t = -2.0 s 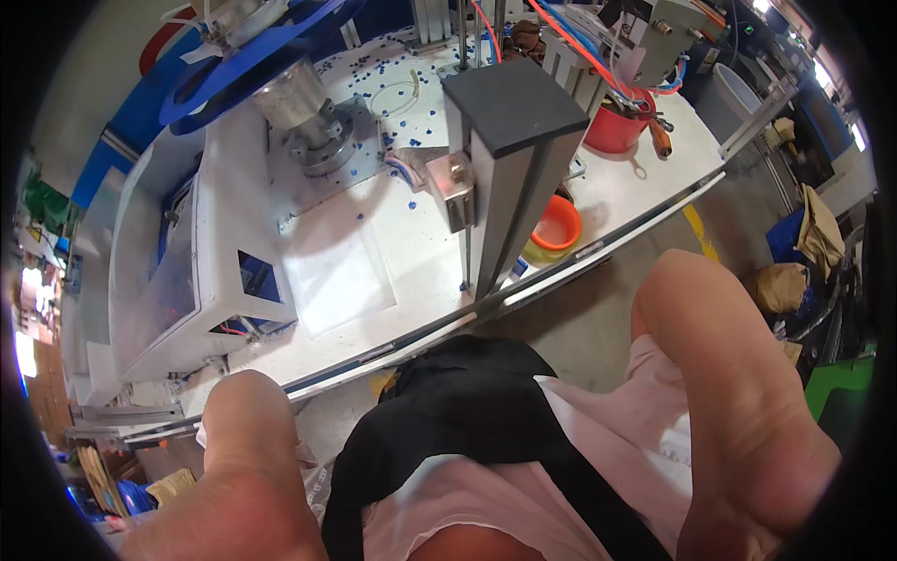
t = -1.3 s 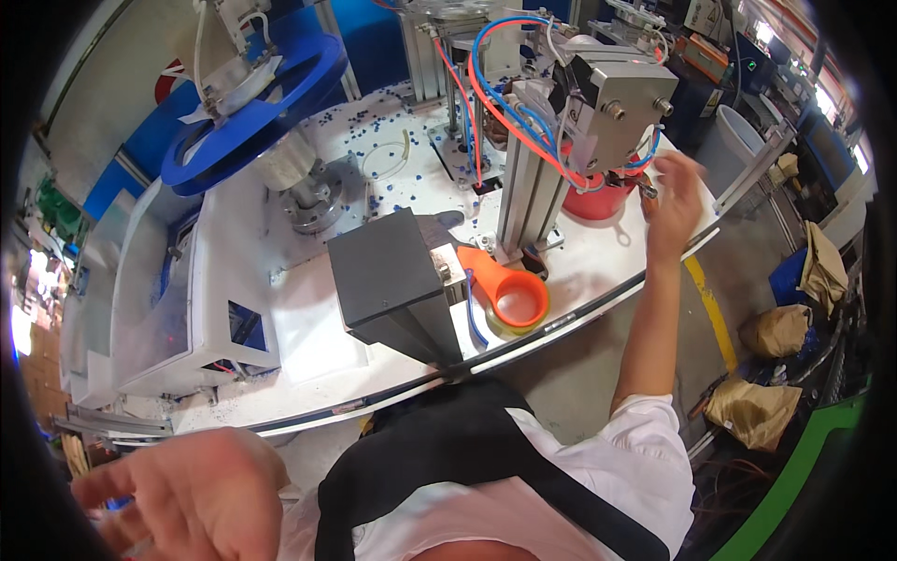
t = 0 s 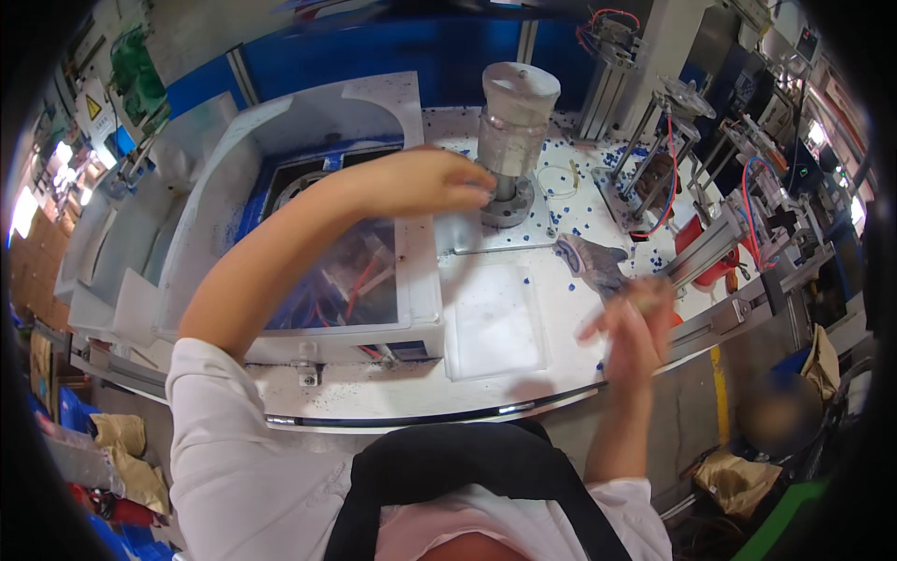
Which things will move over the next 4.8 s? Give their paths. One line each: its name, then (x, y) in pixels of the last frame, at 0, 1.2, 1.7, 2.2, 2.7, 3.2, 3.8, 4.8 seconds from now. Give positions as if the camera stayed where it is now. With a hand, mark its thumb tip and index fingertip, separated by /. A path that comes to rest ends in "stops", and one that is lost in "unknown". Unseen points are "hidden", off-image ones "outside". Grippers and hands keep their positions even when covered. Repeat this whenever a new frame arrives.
small metal cutter blade: (648, 295) (541, 136) (534, 128) (545, 114) (566, 111) (564, 44) (475, 3) (586, 295)
worn crumpled translucent cover sheet: (520, 87) (520, 87) (520, 87) (519, 88) (519, 88) (521, 85) (515, 82) (598, 414)
left hand: (485, 203)/(489, 185) (508, 115)/(488, 117) (526, 119)/(490, 114) (518, 118)/(497, 125) (524, 126)/(503, 121) (540, 110)/(537, 96) (495, 67)/(500, 50) (567, 430)/(578, 408)
right hand: (641, 311)/(645, 282) (541, 148)/(545, 151) (536, 151)/(542, 151) (526, 126)/(542, 120) (559, 107)/(566, 109) (553, 46)/(551, 52) (447, 15)/(449, 18) (514, 363)/(517, 339)

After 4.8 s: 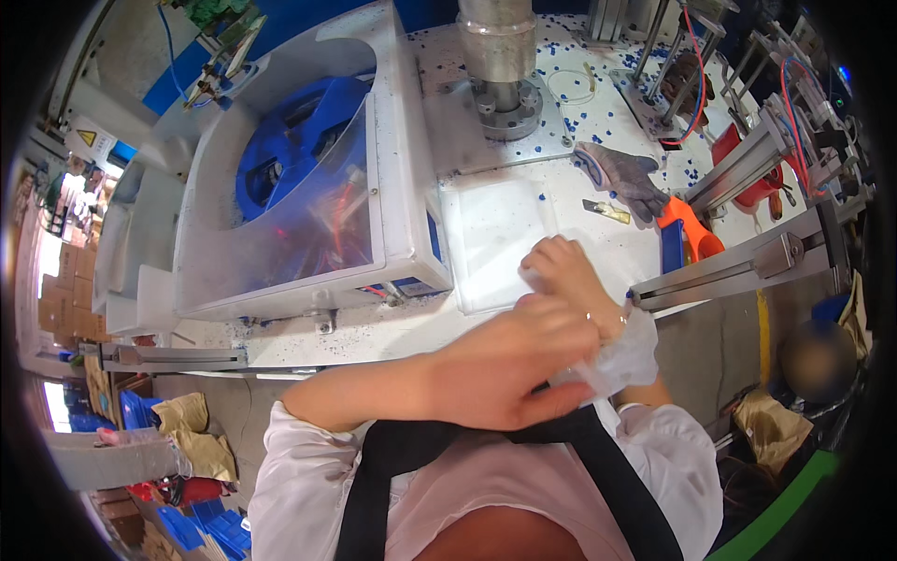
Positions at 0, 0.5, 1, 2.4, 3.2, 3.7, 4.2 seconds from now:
small metal cutter blade: (607, 210) (607, 210) (607, 210) (607, 210) (607, 210) (623, 218) (620, 212)
worn crumpled translucent cover sheet: (617, 358) (458, 331) (465, 322) (459, 315) stops
smooth square translucent sheet: (502, 241) (513, 232) (562, 165) outside outside (482, 19) hidden
left hand: (569, 384)/(579, 360) (435, 352)/(431, 321) (421, 387)/(431, 347) outside outside outside outside
right hand: (533, 291)/(534, 263) (550, 242)/(553, 240) (638, 152)/(609, 139) outside (594, 235)/(595, 207) (599, 252)/(612, 218) (603, 255)/(611, 211)

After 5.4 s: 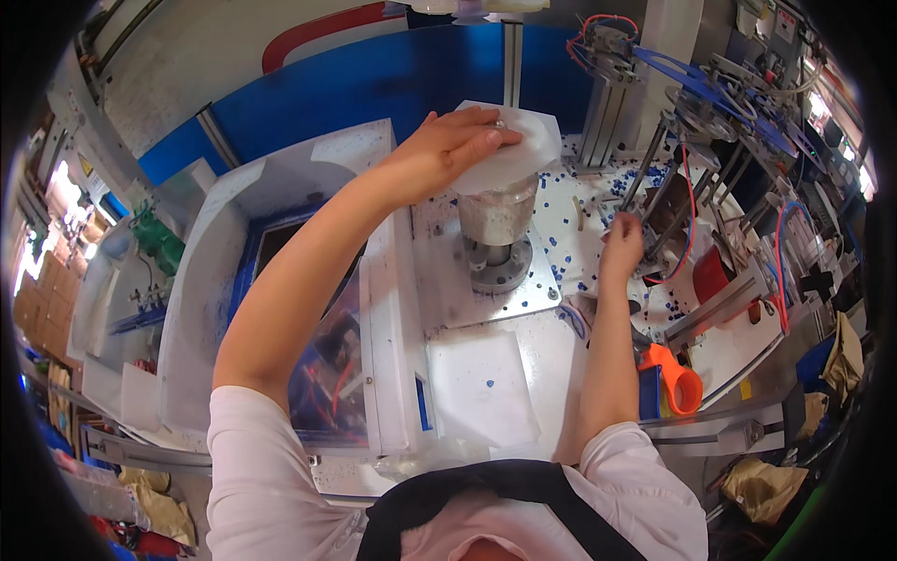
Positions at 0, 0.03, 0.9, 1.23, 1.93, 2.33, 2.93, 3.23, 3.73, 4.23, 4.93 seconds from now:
white looped zip tie: (614, 213) (623, 211) (496, 110) (496, 131) (497, 129) (502, 134) (509, 133) (511, 135) (509, 132) (505, 147) (505, 147)
left hand: (504, 146)/(511, 140) (501, 144)/(511, 138) (458, 94)/(458, 91) (460, 107)/(464, 102) (469, 110)/(473, 105) (489, 125)/(492, 109) (498, 127)/(484, 98) (498, 128)/(484, 103) (494, 132)/(484, 103) (474, 162)/(451, 112) (445, 233)/(439, 187)
right hand: (615, 220)/(613, 219) (620, 218)/(620, 214) (537, 100)/(524, 94) (536, 112)/(524, 107) (540, 113)/(526, 108) (547, 125)/(534, 119) (543, 161)/(528, 135) (544, 167)/(528, 137) (546, 179)/(527, 142) (566, 325)/(566, 321) (574, 383)/(572, 381)

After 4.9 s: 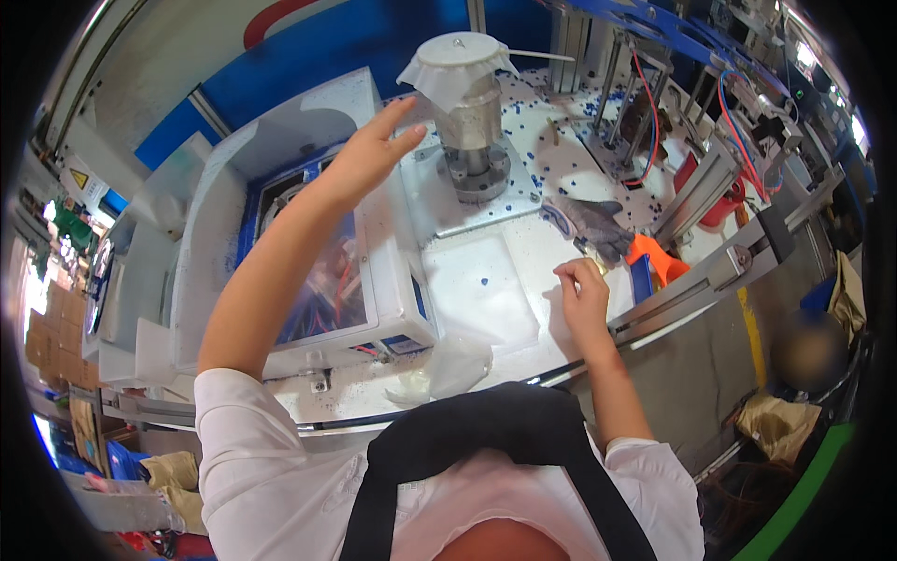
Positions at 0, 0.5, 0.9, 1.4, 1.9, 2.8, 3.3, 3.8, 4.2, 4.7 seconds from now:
worn crumpled translucent cover sheet: (448, 367) (448, 367) (485, 363) (473, 367) (467, 373) (363, 398) stops
left hand: (422, 130)/(414, 100) (439, 181)/(454, 128) (479, 351)/(478, 336) (457, 366)/(450, 365) (446, 366)/(447, 352) (325, 410)/(322, 391) (443, 118)/(440, 132) (454, 90)/(458, 111) (466, 101)/(468, 120) (393, 55)/(422, 85)
right hand: (566, 277)/(563, 273) (547, 279)/(552, 279) (492, 343)/(495, 338) (488, 357)/(489, 333) (480, 360)/(475, 346) (519, 285)/(519, 246) (503, 67)/(495, 79) (491, 70)/(497, 81) (490, 77)/(495, 88) (521, 33)/(489, 53)

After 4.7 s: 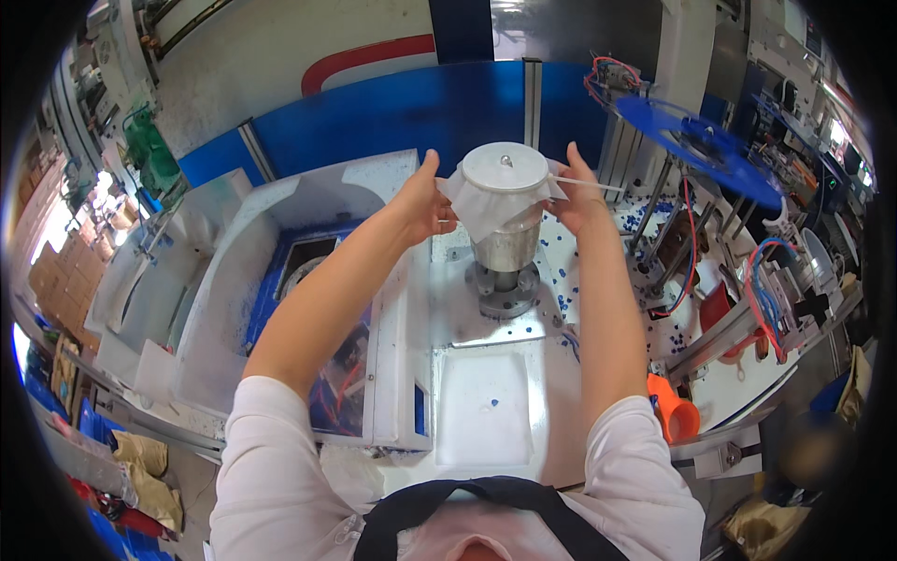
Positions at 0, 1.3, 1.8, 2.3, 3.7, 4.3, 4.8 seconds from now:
left hand: (440, 152)/(465, 188) (458, 140)/(470, 166) (461, 148)/(471, 165) (458, 153)/(457, 171) unknown
right hand: (574, 144)/(538, 160) (582, 168)/(549, 166) (542, 150)/(540, 160) (538, 152)/(536, 164) unknown

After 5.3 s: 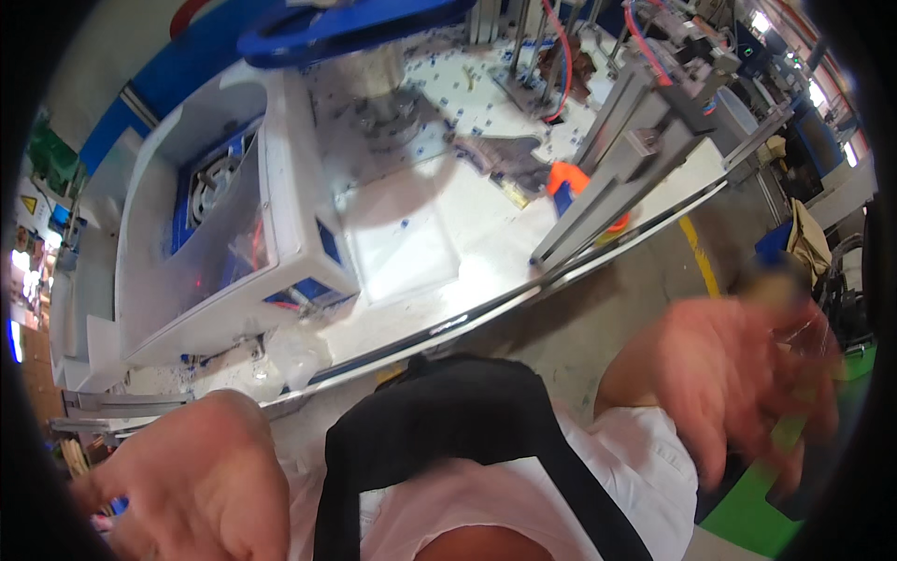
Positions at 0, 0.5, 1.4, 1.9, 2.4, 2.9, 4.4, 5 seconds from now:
orange and blue tape dispenser: (582, 198) (604, 216) (636, 339) (649, 307) (611, 215) (585, 194) stops
right hand: (717, 442)/(782, 399) (599, 240)/(613, 214) (633, 383)/(628, 339) (635, 334)/(651, 304) (608, 217)/(628, 195) (481, 180)/(487, 175) (430, 25)/(430, 28) (432, 30)/(440, 30)

